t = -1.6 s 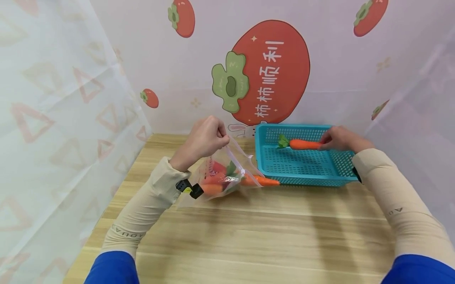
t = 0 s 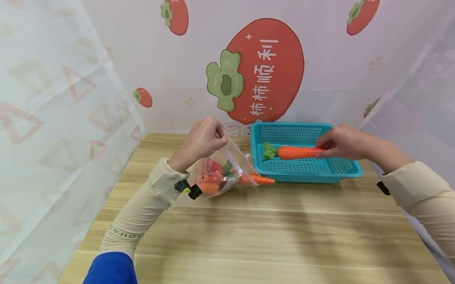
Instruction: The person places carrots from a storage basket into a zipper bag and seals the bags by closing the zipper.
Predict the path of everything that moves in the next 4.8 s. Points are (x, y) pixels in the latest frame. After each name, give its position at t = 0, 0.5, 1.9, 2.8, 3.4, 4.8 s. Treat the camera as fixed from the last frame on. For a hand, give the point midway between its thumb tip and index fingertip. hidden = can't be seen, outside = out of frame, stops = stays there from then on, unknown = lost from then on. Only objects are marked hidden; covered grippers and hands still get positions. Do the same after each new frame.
orange toy carrot with green leaves: (295, 152) (296, 152) (268, 157) (251, 159) (238, 162) (215, 182)
right hand: (318, 158) (321, 158) (291, 161) (269, 163) (255, 164) (249, 164)

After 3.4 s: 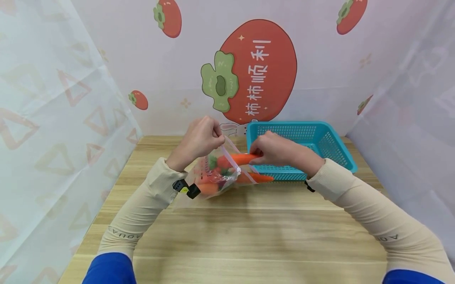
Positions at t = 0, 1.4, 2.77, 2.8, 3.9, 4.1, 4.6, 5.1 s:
orange toy carrot with green leaves: (234, 161) (211, 182) hidden hidden hidden hidden hidden hidden
clear plastic zipper bag: (219, 171) (220, 169) (213, 164) (213, 164) (210, 157) (211, 161) (220, 170) (223, 168)
left hand: (219, 140) (215, 137) (178, 150) (178, 153) (170, 150) (167, 144) (180, 148) (174, 150)
right hand: (250, 163) (245, 163) (241, 140) (241, 140) (256, 131) (261, 131) (265, 139) (277, 139)

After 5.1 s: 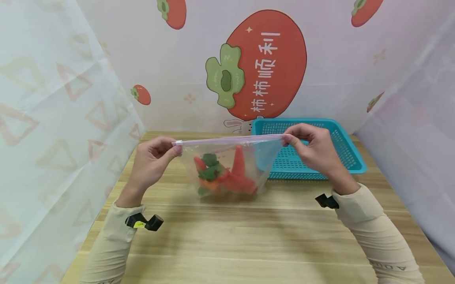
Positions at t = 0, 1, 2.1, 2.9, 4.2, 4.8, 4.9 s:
clear plastic zipper bag: (230, 168) (237, 173) (235, 177) stops
left hand: (179, 149) (193, 147) (194, 147) (195, 146) (194, 147) (189, 146) (190, 145)
right hand: (286, 139) (290, 137) (213, 137) (197, 145) (211, 148) (222, 145) (223, 145)

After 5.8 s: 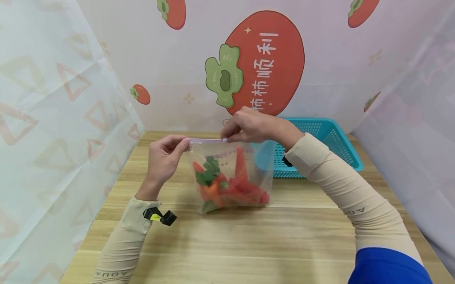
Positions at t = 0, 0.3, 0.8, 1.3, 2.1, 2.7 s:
clear plastic zipper bag: (232, 174) (231, 173) (227, 173) (227, 173) (224, 172) (219, 171)
left hand: (188, 141) (185, 141) (180, 140) (181, 138) (176, 140) (169, 139)
right hand: (225, 143) (234, 141) (243, 140) (244, 140) (262, 140) (260, 135)

